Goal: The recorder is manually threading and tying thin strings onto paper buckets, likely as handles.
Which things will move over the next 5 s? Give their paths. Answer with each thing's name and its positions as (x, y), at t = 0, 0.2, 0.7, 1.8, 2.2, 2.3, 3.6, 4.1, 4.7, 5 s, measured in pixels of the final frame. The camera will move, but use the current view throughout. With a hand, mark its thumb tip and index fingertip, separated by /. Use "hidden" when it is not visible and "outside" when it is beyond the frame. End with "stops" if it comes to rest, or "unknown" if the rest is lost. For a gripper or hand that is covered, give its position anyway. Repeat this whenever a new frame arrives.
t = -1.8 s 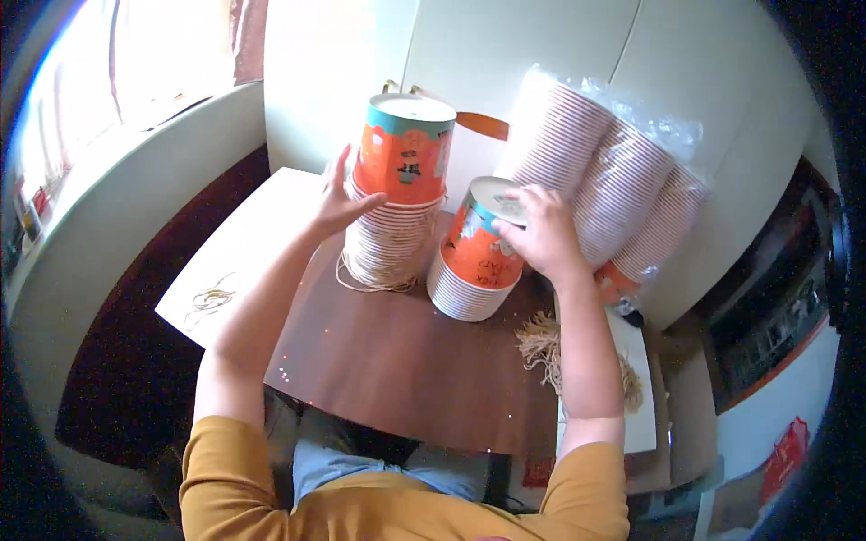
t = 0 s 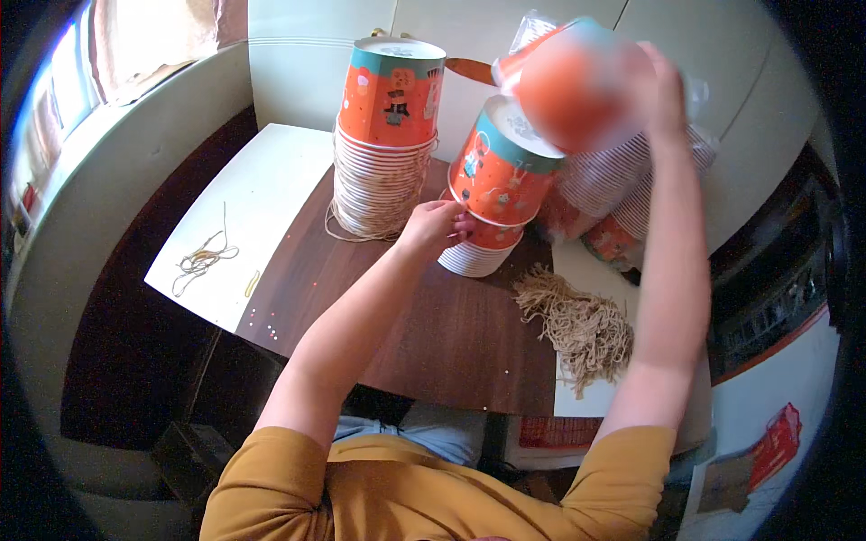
orange paper bucket with teal base: (568, 84) (640, 84) (465, 262) (446, 278) (446, 278) (446, 278) (437, 288) (428, 312) stops
thin tan string: hidden hidden hidden (547, 225) (522, 218) (511, 223) (474, 243) (439, 287) (378, 312) (375, 313)
left hand: (462, 202)/(465, 209) (447, 213)/(441, 225) (417, 320)/(431, 308) (523, 274)/(516, 242) (504, 287)/(503, 263) (497, 284)/(494, 268) (384, 282)/(366, 248) (376, 267)/(374, 254) (340, 323)/(347, 308) (346, 326)/(350, 311)
right hand: (607, 51)/(614, 55) (718, 105)/(714, 100) (522, 307)/(518, 300) (578, 207)/(575, 215) (550, 190)/(546, 201) (541, 194)/(539, 206) (475, 240)/(479, 235) (458, 279)/(460, 274) (389, 306)/(393, 307) (385, 307)/(389, 308)

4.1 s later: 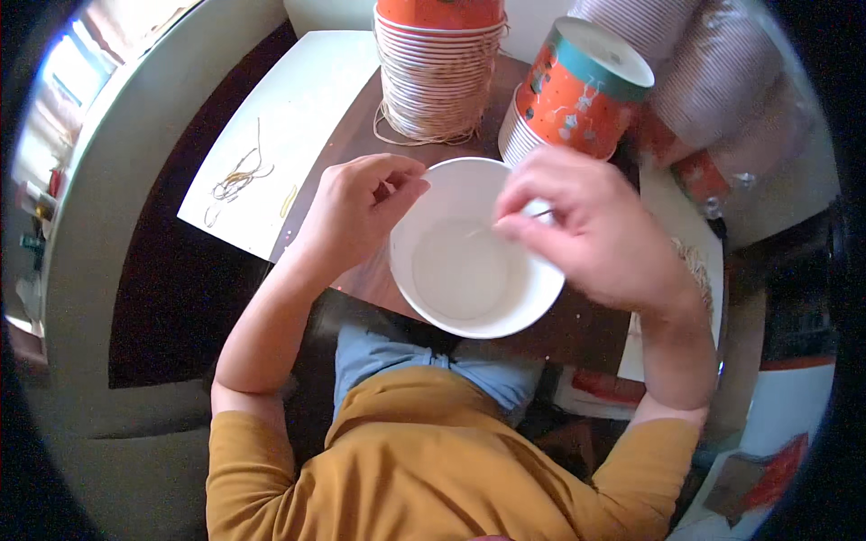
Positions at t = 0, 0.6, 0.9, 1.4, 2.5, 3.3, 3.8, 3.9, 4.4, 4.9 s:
orange paper bucket with teal base: (475, 249) (475, 252) (475, 252) (476, 252) (475, 251) (467, 217) (461, 223) (458, 225) (381, 184) (352, 190)
thin tan string: (487, 230) (412, 244) (409, 243) (403, 245) (375, 260) (433, 279) (418, 292) (413, 297) (401, 283) (383, 286)
left hand: (415, 187)/(415, 170) (367, 252)/(378, 234) (373, 255)/(381, 237) (376, 260)/(384, 237) (336, 260)/(341, 265) (424, 307)/(432, 284) (406, 304)/(404, 295) (407, 309)/(402, 304) (394, 277)/(392, 270) (376, 278)/(370, 270)
right hand: (514, 224)/(519, 216) (425, 239)/(432, 238) (421, 238)/(428, 238) (411, 241)/(415, 240) (429, 356)/(426, 253) (417, 344)/(420, 330) (452, 302)/(440, 284) (442, 322)/(432, 312) (415, 279)/(411, 265) (395, 261)/(380, 265)

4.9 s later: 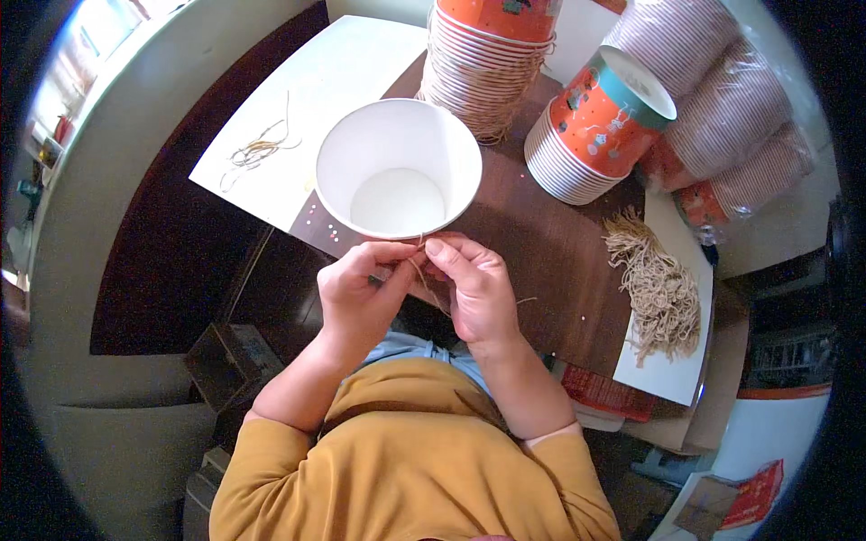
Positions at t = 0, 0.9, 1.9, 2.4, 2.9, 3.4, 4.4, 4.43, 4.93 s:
orange paper bucket with teal base: (398, 170) (407, 164) (426, 162) (429, 157) (430, 153) (418, 151) (384, 168) (384, 169) (403, 160)
thin tan string: (419, 268) (408, 266) (425, 270) (419, 234) (419, 231) (404, 231) (351, 231) (346, 228) (392, 220)
left hand: (413, 259)/(408, 250) (389, 260)/(392, 255) (387, 257)/(386, 239) (419, 249)/(414, 215) (415, 242)/(414, 234) (401, 246)/(398, 240) (321, 235)/(329, 240) (320, 232)/(329, 235) (380, 236)/(379, 206)
right hand: (435, 244)/(418, 246) (441, 237)/(426, 235) (440, 245)/(440, 242) (439, 258)/(441, 253) (440, 236)/(443, 216) (415, 229)/(413, 214) (410, 236)/(414, 209) (410, 236)/(414, 210) (414, 228)/(416, 208)

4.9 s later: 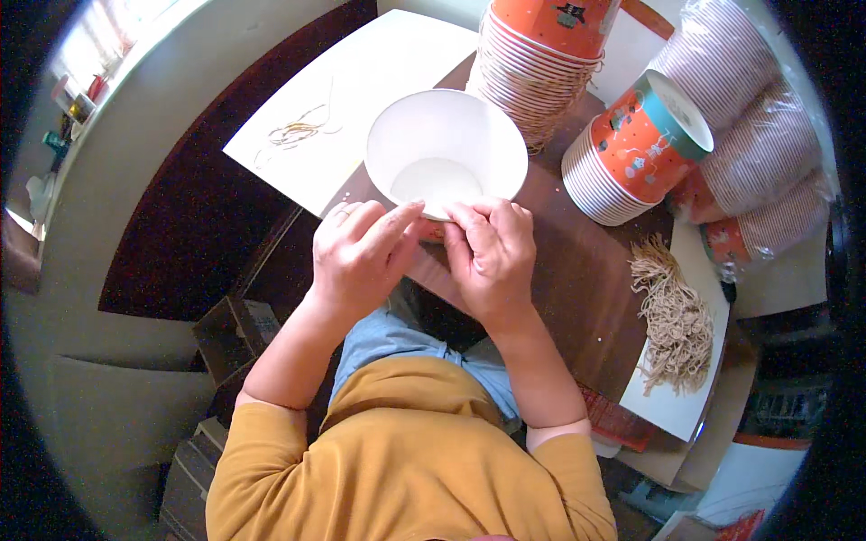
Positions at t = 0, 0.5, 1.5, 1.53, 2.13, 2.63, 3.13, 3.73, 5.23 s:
orange paper bucket with teal base: (445, 158) (466, 156) (467, 159) (467, 159) (463, 162) (455, 161) (442, 159) stops
thin tan string: (428, 216) (412, 227) (424, 228) (424, 228) (432, 243) (421, 228) (409, 213) (408, 221) (397, 219)
left hand: (413, 231)/(417, 201) (390, 240)/(382, 239) (420, 247)/(425, 247) (421, 248)/(427, 250) (422, 246)/(440, 249) (420, 236)/(415, 226) (396, 219)/(394, 207) (390, 222)/(391, 215) (382, 229)/(382, 219)
right hand: (448, 228)/(453, 207) (464, 223)/(467, 201) (432, 251)/(436, 248) (431, 257)/(436, 254) (440, 294)/(439, 287) (442, 238)/(441, 227) (423, 210)/(415, 200) (422, 218)/(426, 201) (414, 235)/(404, 212)

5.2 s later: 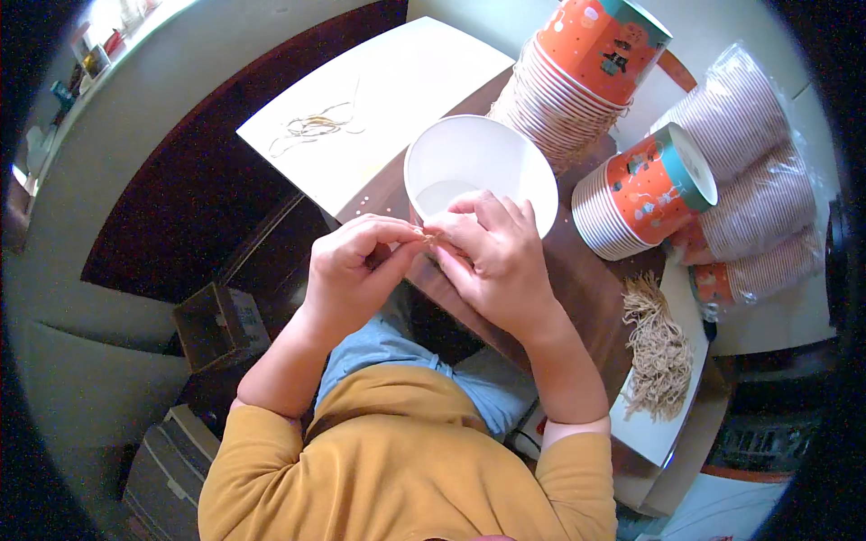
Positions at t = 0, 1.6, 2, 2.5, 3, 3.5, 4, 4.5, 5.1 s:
thin tan string: (429, 237) (436, 252) (446, 249) (445, 254) (444, 258) (447, 251) (444, 249) (437, 255) (434, 260)
left hand: (412, 245)/(414, 236) (422, 251)/(421, 249) (425, 252)/(427, 250) (443, 265)/(452, 252) (430, 257)/(441, 250) (443, 266)/(439, 270) (433, 268)/(430, 273) (433, 267)/(431, 266) (412, 289)/(414, 287)
right hand: (443, 255)/(437, 231) (464, 254)/(459, 242) (472, 252)/(468, 242) (461, 255)/(460, 246) (466, 247)/(463, 240) (466, 242)/(466, 233) (462, 251)/(462, 230) (447, 240)/(448, 236) (468, 249)/(457, 217)

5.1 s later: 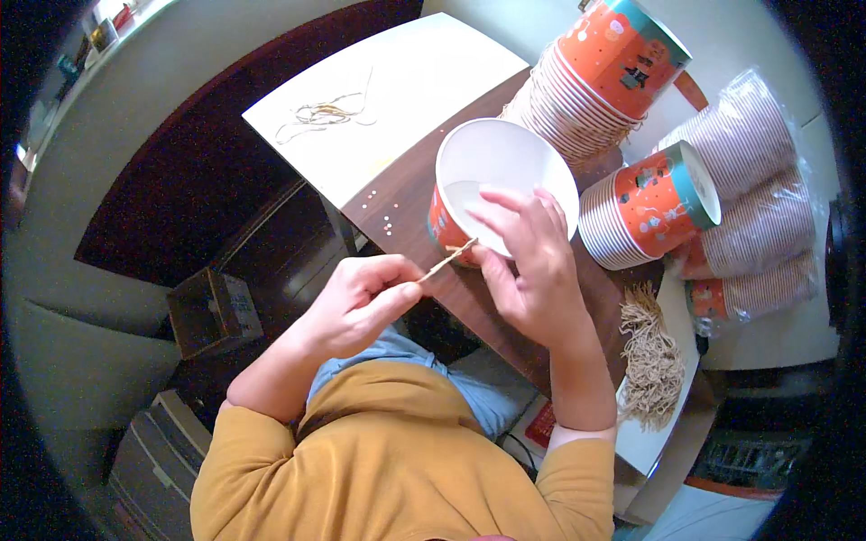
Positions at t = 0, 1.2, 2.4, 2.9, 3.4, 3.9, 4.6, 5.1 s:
orange paper bucket with teal base: (505, 189) (594, 276) (604, 277) (565, 284) (544, 285) (558, 298) (567, 292) (565, 299)
thin tan string: (445, 262) (577, 296) (598, 239) (594, 306) (600, 328) (608, 332) (609, 310) (591, 340)
left hand: (422, 291)/(423, 289) (539, 262)/(516, 277) (603, 232)/(573, 251) (524, 236)/(524, 217) (511, 223)/(530, 211) (543, 216)/(511, 221) (532, 221)/(533, 218) (508, 305)/(506, 248)
right hand: (481, 254)/(473, 221) (623, 347)/(618, 322) (601, 245)/(594, 240) (604, 263)/(606, 260) (623, 280)/(623, 281) (618, 286)/(616, 286) (668, 279)/(663, 277) (616, 307)/(620, 306)

